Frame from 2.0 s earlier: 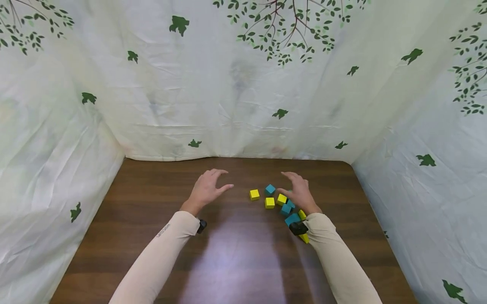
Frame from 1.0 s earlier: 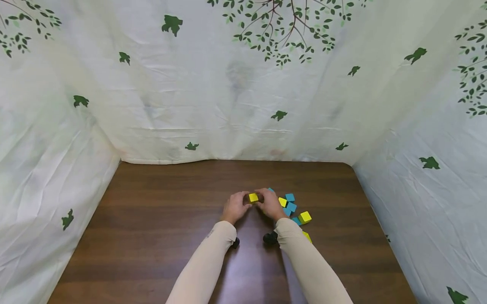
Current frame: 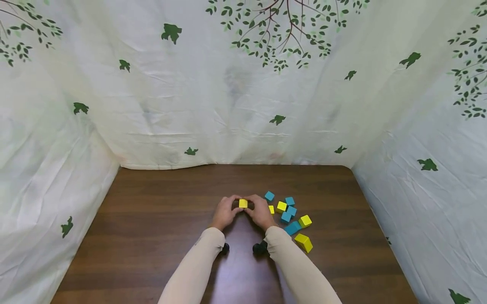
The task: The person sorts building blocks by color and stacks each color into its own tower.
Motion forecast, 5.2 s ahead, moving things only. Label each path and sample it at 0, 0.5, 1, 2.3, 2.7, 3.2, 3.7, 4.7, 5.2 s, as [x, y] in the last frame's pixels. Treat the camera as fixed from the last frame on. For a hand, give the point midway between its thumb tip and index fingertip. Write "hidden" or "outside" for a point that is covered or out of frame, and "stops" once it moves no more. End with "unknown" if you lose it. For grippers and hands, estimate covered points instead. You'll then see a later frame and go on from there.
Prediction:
yellow cube: [243, 203] [209, 210] [203, 214] stops
left hand: [235, 204] [202, 211] [195, 215] stops
right hand: [237, 203] [205, 210] [198, 214] [217, 214] [252, 211] [257, 213] stops

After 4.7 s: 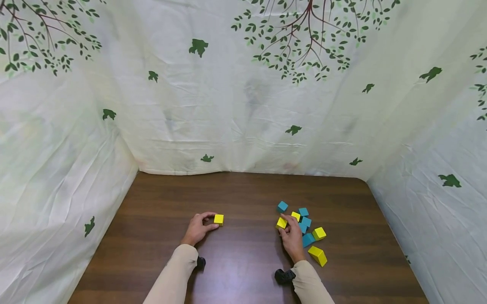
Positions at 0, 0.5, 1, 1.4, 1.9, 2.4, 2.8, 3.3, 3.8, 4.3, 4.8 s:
yellow cube: [282, 223] [281, 223] [276, 224] [256, 223] [235, 220] [227, 219] stops
right hand: [273, 221] [272, 222] [269, 223] [249, 223] [228, 220] [222, 219] [222, 219] [222, 219] [234, 220] [275, 213] [285, 215]

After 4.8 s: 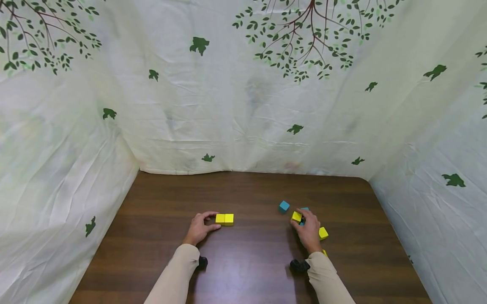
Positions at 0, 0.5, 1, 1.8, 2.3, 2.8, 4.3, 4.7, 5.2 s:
yellow cube: [297, 217] [297, 217] [295, 219] [273, 217] [244, 215] [227, 216] [219, 215] stops
right hand: [286, 215] [287, 216] [286, 218] [265, 215] [236, 214] [220, 216] [213, 216] [216, 213] [254, 211]

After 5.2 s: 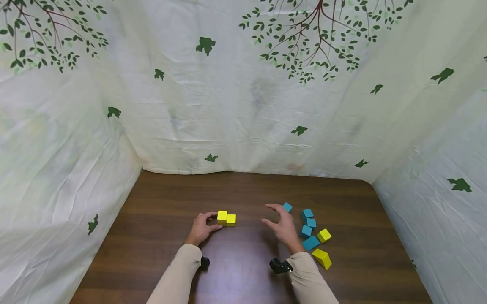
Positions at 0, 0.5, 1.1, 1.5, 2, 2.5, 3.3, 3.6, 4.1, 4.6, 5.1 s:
yellow cube: [324, 236] [324, 236] [325, 234] [326, 235] [326, 235] [327, 233] [282, 216] [260, 213] [239, 214] [232, 215] [231, 216]
right hand: [257, 212] [304, 221] [318, 231] [319, 234] [319, 235] [318, 233] [273, 215] [252, 213] [230, 214] [225, 216] [224, 216]

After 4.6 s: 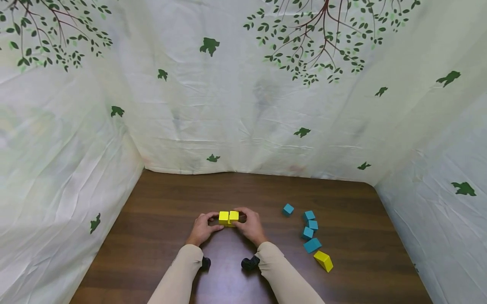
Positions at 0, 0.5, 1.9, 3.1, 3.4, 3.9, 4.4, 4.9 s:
yellow triangular block: [323, 261] [323, 261] [323, 261] [326, 258] [326, 258] [326, 257] [321, 247] [272, 228]
right hand: [226, 216] [225, 217] [307, 231] [315, 251] [316, 252] [317, 251] [311, 241] [264, 225]

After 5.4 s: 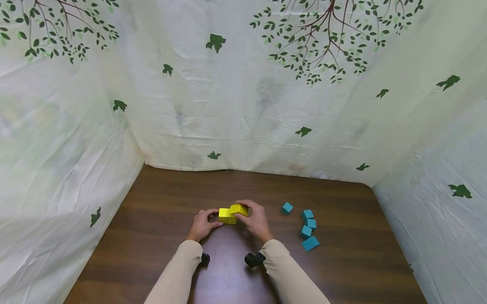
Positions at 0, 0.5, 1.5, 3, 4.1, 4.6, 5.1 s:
yellow triangular block: [238, 210] [228, 210] stops
blue cube: [287, 208] [287, 208] [287, 208] [289, 206] [267, 214] [259, 219] [256, 220]
left hand: [214, 217] [214, 217] [211, 218] [279, 203] [259, 213] [251, 219] [248, 220]
right hand: [229, 208] [218, 208] [226, 209] [282, 206] [262, 214] [254, 219] [251, 220]

